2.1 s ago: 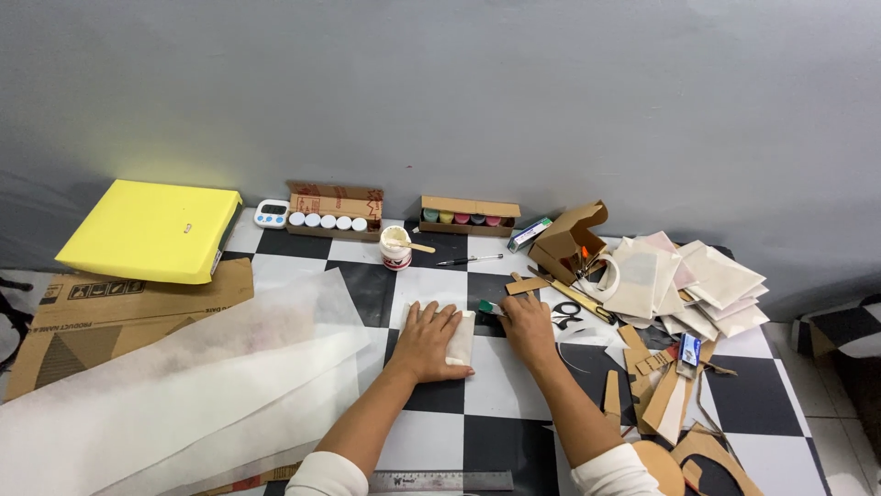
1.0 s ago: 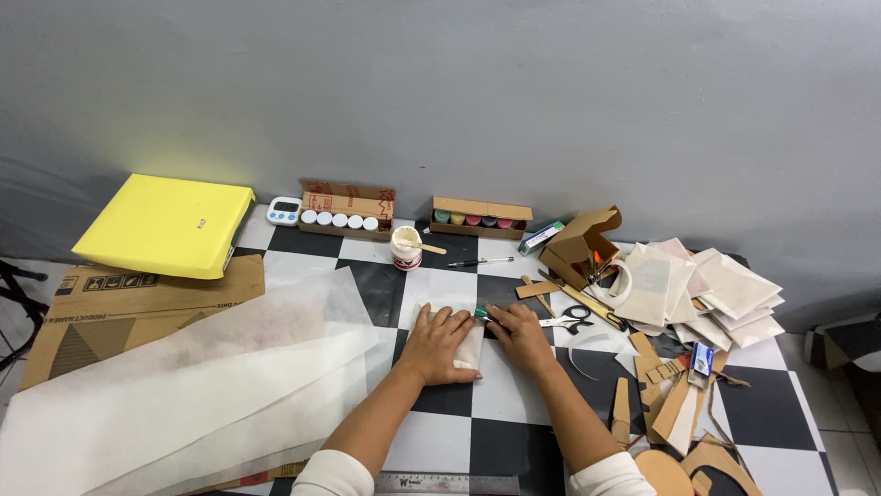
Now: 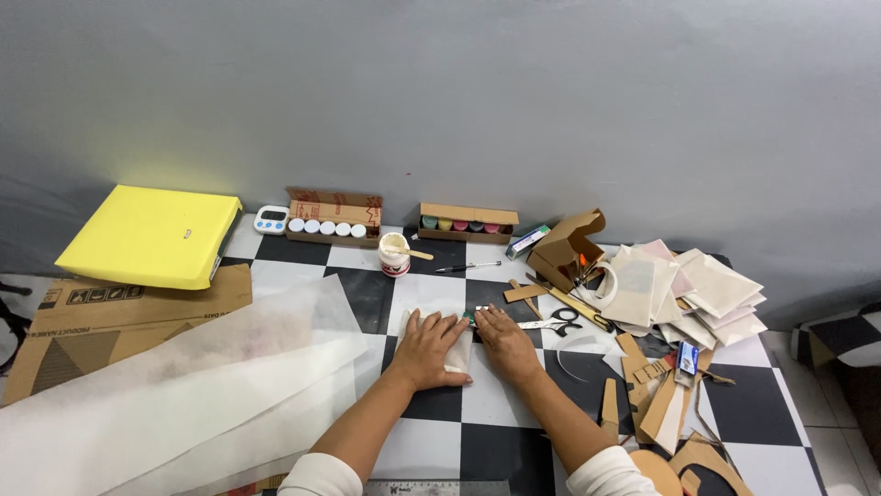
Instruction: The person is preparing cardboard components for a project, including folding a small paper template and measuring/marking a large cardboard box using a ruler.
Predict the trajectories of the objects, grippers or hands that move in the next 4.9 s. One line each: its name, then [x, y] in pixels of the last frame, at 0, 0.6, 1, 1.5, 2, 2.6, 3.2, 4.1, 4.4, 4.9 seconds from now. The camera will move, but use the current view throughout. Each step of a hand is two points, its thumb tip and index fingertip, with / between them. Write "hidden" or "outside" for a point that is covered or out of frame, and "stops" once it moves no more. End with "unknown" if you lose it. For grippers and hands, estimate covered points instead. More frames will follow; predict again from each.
small folded white paper: [457, 351] [459, 350] [399, 339] [403, 330] [412, 313] [429, 315] stops
green stapler: [474, 321] [489, 314] [500, 319] [500, 319] [500, 319] [482, 326] [463, 295] [462, 341] [459, 340] [454, 338]
left hand: [470, 381]/[468, 320] [466, 391]/[467, 337] [452, 339]/[452, 328] [437, 353]/[440, 352] [442, 331]/[435, 318] [456, 332]/[433, 301] [450, 330]/[432, 291] [441, 328]/[433, 306] stops
right hand: [479, 329]/[475, 313] [495, 320]/[495, 296] [465, 358]/[459, 350] [457, 353]/[440, 344] [460, 349]/[443, 341] [492, 333]/[486, 319] [475, 304]/[470, 291] [477, 345]/[466, 334] [472, 343]/[462, 329] [468, 336]/[460, 331]

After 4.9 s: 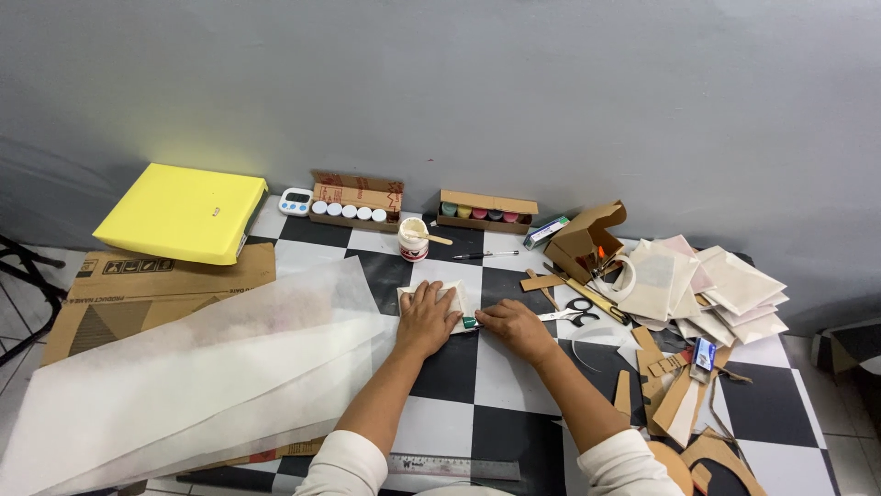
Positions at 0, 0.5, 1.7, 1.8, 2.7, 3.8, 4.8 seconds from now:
small folded white paper: [445, 300] [444, 299] [449, 301] [450, 298] [439, 314] [462, 321] [458, 333]
green stapler: [472, 322] [471, 324] [474, 323] [474, 322] [522, 303] stops
left hand: [459, 311]/[453, 292] [459, 311]/[453, 292] [471, 314]/[453, 293] [469, 314]/[453, 292] [409, 298]/[400, 290] [435, 311]/[434, 296] [440, 291]/[440, 296]
right hand: [484, 323]/[477, 317] [481, 324]/[474, 320] [484, 326]/[475, 317] [484, 325]/[475, 316] [466, 336]/[476, 318] [503, 304]/[503, 298] [496, 315]/[497, 306]

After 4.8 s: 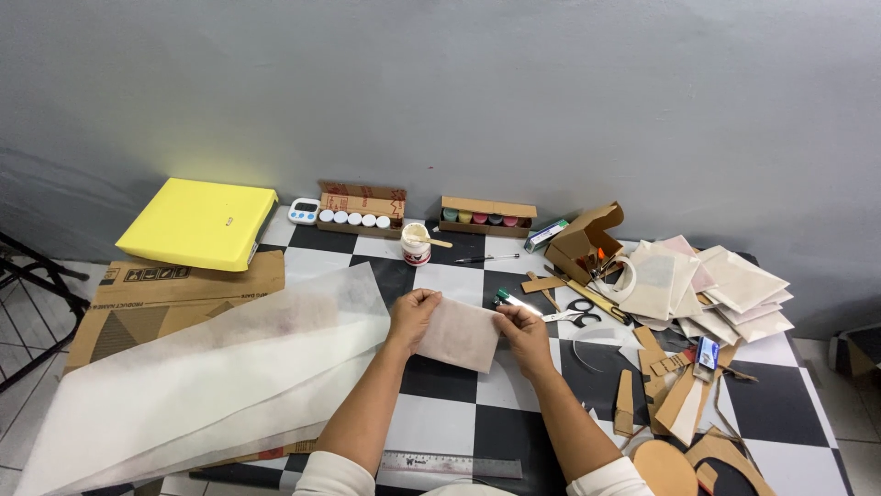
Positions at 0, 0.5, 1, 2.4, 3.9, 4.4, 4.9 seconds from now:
small folded white paper: [457, 333] [473, 291] [472, 305] [644, 260] stops
left hand: [441, 294]/[441, 299] [449, 298]/[448, 296] [449, 298]/[451, 298] [475, 320]/[474, 306] [445, 340]/[450, 307] [461, 305]/[449, 291] [442, 350]/[427, 314]
right hand: [495, 316]/[496, 308] [502, 313]/[515, 308] [495, 319]/[499, 313] [510, 313]/[513, 308] [457, 339]/[461, 324] [459, 345]/[473, 328] [435, 323]/[426, 308]

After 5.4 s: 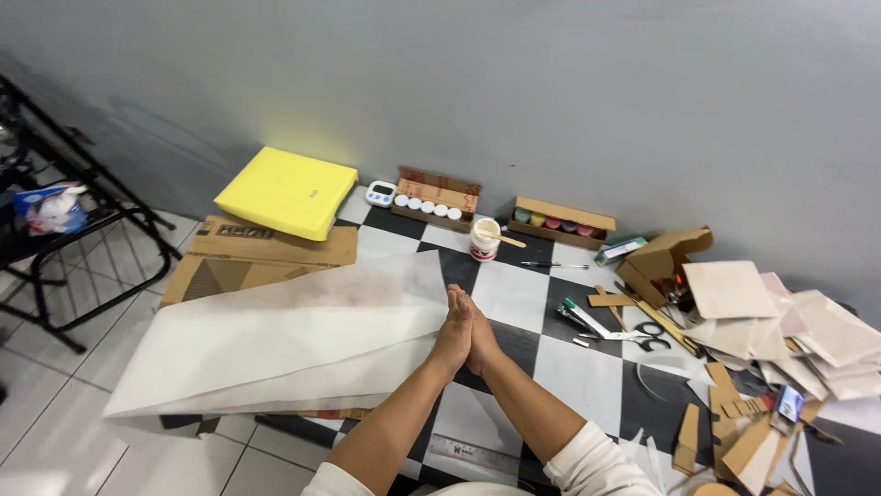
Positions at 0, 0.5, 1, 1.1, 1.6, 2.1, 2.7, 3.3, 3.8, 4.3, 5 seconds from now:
long white translucent sheets: [289, 339] [289, 339] [288, 349] [289, 348] [278, 342] [242, 329] [242, 324] [242, 328] [272, 335] [316, 331] [324, 347]
large printed flattened cardboard box: [241, 266] [241, 266] [241, 266] [241, 266] [241, 266] [241, 266] [343, 342] [342, 342] [401, 345] [411, 355] [411, 355]
cardboard square with round hole: [335, 248] [335, 248] [335, 248] [335, 248] [335, 248] [335, 248] [335, 248] [335, 248] [335, 248] [335, 248] [393, 271]
left hand: [489, 321]/[458, 304] [423, 297]/[413, 287] [443, 363]/[423, 327] [432, 396]/[425, 332] [376, 328]/[376, 305] [295, 315]/[285, 319] [298, 310]/[290, 313] [302, 311]/[291, 312] [286, 284]/[270, 287] [329, 290]/[325, 295] [359, 317]/[345, 309]
right hand: [462, 305]/[452, 289] [426, 299]/[430, 299] [410, 311]/[408, 293] [418, 312]/[417, 293] [446, 295]/[450, 276] [412, 312]/[419, 301] [382, 314]/[395, 304] [368, 322]/[393, 294] [473, 312]/[478, 287] [432, 327]/[436, 293] [378, 315]/[377, 280]

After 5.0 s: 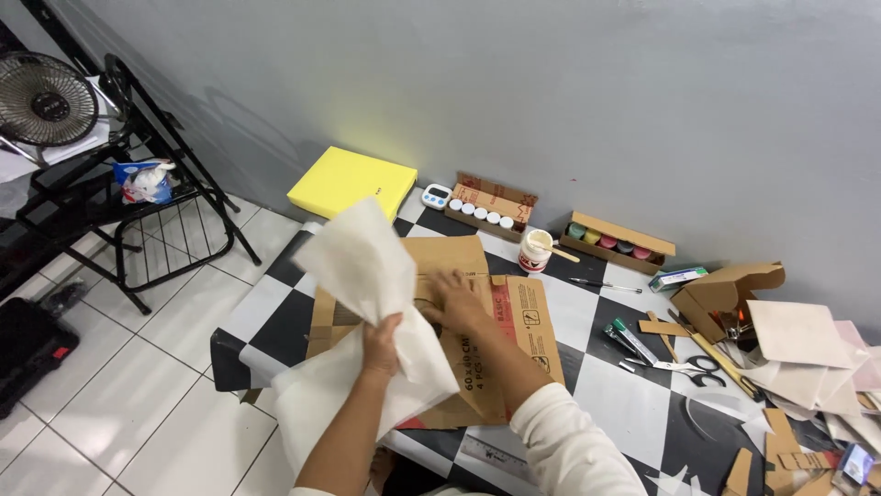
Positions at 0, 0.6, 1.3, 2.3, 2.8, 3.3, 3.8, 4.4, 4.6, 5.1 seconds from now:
long white translucent sheets: [369, 338] [324, 317] [342, 319] [361, 317] [363, 321] [365, 316] [364, 322] [366, 318] [374, 322] [382, 322]
cardboard square with round hole: [447, 271] [457, 271] [428, 221] stops
clear ruler: [497, 457] [497, 457] [497, 457] [497, 457] [497, 457] [506, 458] [502, 429] [491, 316] [498, 329] [510, 354]
left hand: [409, 312]/[395, 303] [351, 282]/[337, 283] [371, 285]/[356, 286] [470, 310]/[455, 275] [482, 326]/[472, 292] [470, 310]/[464, 289] [460, 329]/[456, 305] [495, 337]/[481, 301] [501, 353]/[491, 312] [515, 371]/[512, 326]
right hand: [425, 313]/[427, 280] [490, 280]/[505, 267] [470, 276]/[470, 269] [509, 307]/[498, 305] [510, 318]/[511, 303] [497, 462]/[500, 429] [504, 439]/[520, 436] [512, 309]/[514, 295] [518, 325]/[523, 309] [545, 349]/[552, 334]

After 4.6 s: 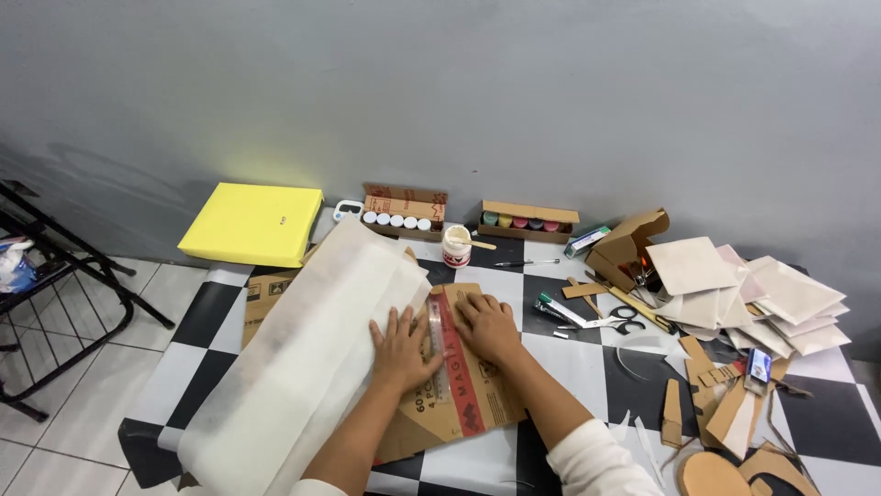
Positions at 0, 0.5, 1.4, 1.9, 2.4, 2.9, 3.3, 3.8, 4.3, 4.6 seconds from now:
long white translucent sheets: [306, 361] [314, 358] [320, 341] [320, 344] [326, 342] [326, 342] [326, 342] [326, 342] [326, 366] [327, 362]
clear ruler: [436, 331] [453, 353] [453, 346] [457, 330] [454, 322] [455, 329] [452, 325] [437, 309] [451, 320] [451, 320]
white glue jar with wooden stick: [456, 247] [456, 247] [456, 247] [456, 247] [455, 241] [463, 221] stops
left hand: [444, 355]/[426, 317] [461, 368]/[449, 325] [445, 318]/[445, 294] [455, 320]/[441, 288] [456, 323]/[438, 289] [454, 324]/[436, 291] [452, 325]/[436, 291] [426, 324]/[433, 306] [373, 350]/[367, 327] [364, 341]/[350, 328]
right hand: [456, 322]/[457, 304] [486, 337]/[490, 320] [471, 294]/[473, 276] [470, 294]/[472, 277] [455, 273]/[447, 264] [439, 273]/[435, 269] [436, 267]/[437, 266] [435, 295]/[441, 272] [400, 336]/[395, 309] [395, 332]/[395, 327]

